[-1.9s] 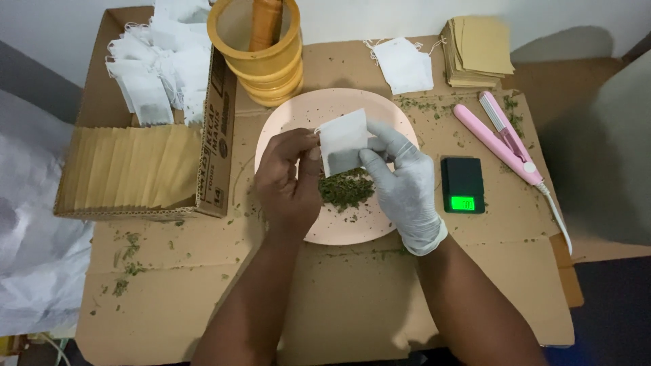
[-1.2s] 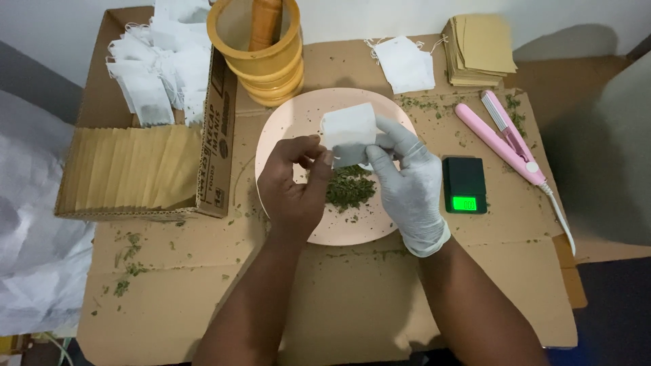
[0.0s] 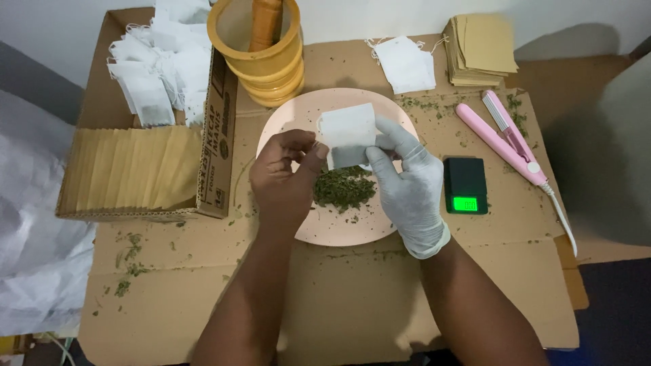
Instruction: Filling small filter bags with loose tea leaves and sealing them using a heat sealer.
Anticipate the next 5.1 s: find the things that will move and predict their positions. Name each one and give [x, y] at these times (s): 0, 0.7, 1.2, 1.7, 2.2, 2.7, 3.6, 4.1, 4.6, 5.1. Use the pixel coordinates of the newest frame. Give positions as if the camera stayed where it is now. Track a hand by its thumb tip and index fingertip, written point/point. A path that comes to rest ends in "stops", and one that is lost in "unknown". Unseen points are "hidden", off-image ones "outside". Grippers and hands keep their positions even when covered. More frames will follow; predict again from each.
white filter bag with tea leaves: [349, 135] [345, 136] [346, 137] [343, 138] [341, 139] [341, 140] [350, 136] [474, 130] [482, 160] [473, 171]
left hand: [323, 147]/[310, 136] [329, 154]/[336, 146] [327, 156]/[307, 131] [336, 150]/[332, 133] [340, 153]/[328, 127] [336, 159]/[312, 116] [339, 162]/[281, 102] [317, 148]/[267, 104] [320, 150]/[285, 107] [321, 150]/[282, 109]
right hand: [372, 148]/[382, 119] [371, 148]/[380, 120] [372, 149]/[383, 119] [371, 152]/[383, 122] [365, 153]/[375, 120] [364, 154]/[371, 123] [373, 150]/[384, 116] [486, 143]/[505, 103] [498, 163]/[505, 138] [491, 175]/[501, 148]

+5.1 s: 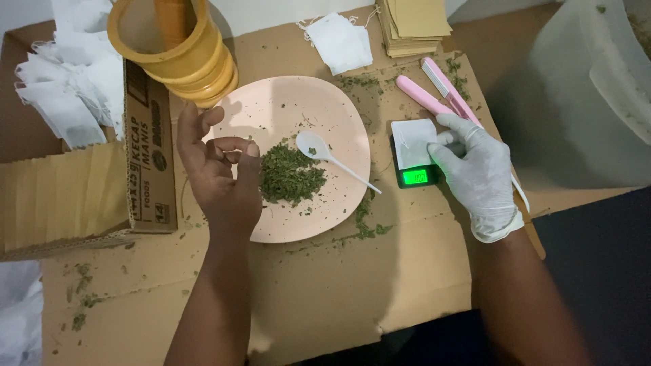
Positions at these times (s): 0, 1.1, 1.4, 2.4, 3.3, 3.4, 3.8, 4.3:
white filter bag with tea leaves: [415, 143] [415, 145] [415, 145] [415, 145] [413, 145] [413, 145] [393, 128] [276, 131]
left hand: [248, 147]/[193, 110] [249, 147]/[194, 109] [249, 147]/[194, 110] [251, 147]/[196, 110] [250, 148]/[195, 110] [250, 148]/[195, 110] [294, 166]/[294, 147] [272, 153]/[275, 125]
right hand: [434, 145]/[439, 116] [475, 122]/[474, 102] [474, 122]/[476, 101] [465, 120]/[469, 102] [426, 136]/[438, 115] [427, 136]/[438, 116] [411, 136]/[426, 105] [271, 148]/[266, 105]

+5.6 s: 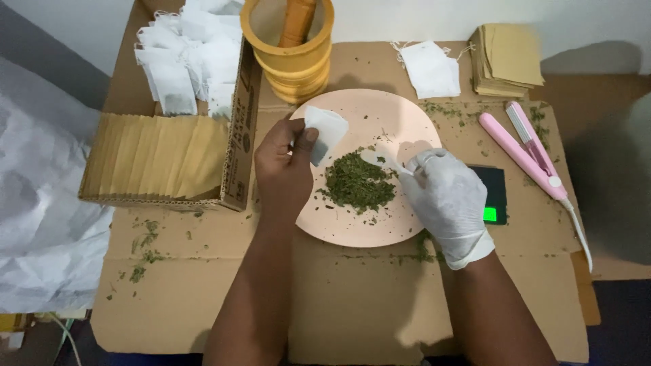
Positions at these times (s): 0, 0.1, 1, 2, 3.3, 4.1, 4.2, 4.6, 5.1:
white filter bag with tea leaves: [322, 133] [326, 133] [352, 150] [365, 145] [362, 150] [361, 151] [359, 149] [361, 150] [355, 144]
white plastic spoon: [401, 170] [396, 169] [400, 152] [402, 147] [398, 153] [398, 154] [399, 152] [399, 153] [413, 147]
left hand: [310, 126]/[315, 131] [310, 124]/[313, 130] [341, 143]/[341, 138] [341, 152]/[339, 135] [337, 148]/[338, 133] [336, 146]/[337, 132] [334, 145]/[336, 131] [336, 147]/[336, 132] [329, 143]/[327, 128]
right hand: [404, 178]/[412, 171] [404, 175]/[404, 166] [409, 159]/[407, 150] [403, 145]/[412, 148] [397, 159]/[402, 146] [401, 160]/[403, 145] [405, 158]/[407, 142] [402, 161]/[408, 143] [416, 155]/[419, 142]

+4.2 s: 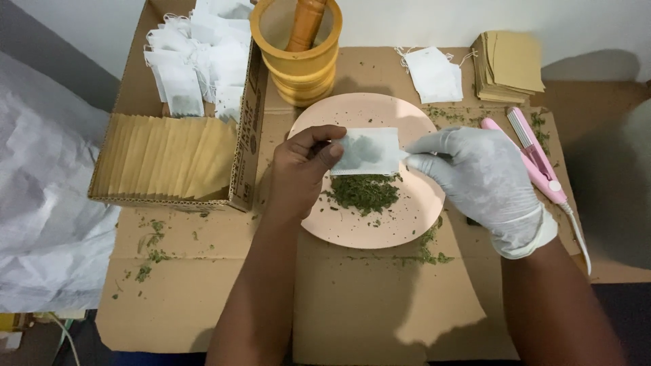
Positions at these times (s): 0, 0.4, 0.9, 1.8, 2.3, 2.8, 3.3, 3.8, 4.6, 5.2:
white filter bag with tea leaves: [364, 151] [366, 152] [360, 146] [355, 147] [354, 152] [347, 150] [318, 141] [309, 143] [369, 138] [366, 151]
white plastic spoon: [404, 155] [404, 155] [418, 150] [421, 147] [405, 154] [411, 152] [420, 162] [412, 173] [419, 184] [419, 184]
left hand: [340, 146]/[341, 133] [342, 149]/[342, 135] [335, 144]/[333, 131] [355, 162]/[347, 125] [361, 172]/[353, 129] [353, 171]/[344, 133] [343, 144]/[333, 123] [300, 134]/[329, 126] [359, 143]/[359, 117] [358, 147]/[364, 150]
right hand: [409, 161]/[411, 145] [406, 164]/[412, 145] [420, 157]/[423, 145] [418, 158]/[423, 144] [405, 162]/[412, 145] [409, 162]/[415, 147] [425, 170]/[423, 161] [419, 182]/[418, 176] [382, 162]/[385, 151] [377, 158]/[377, 146]

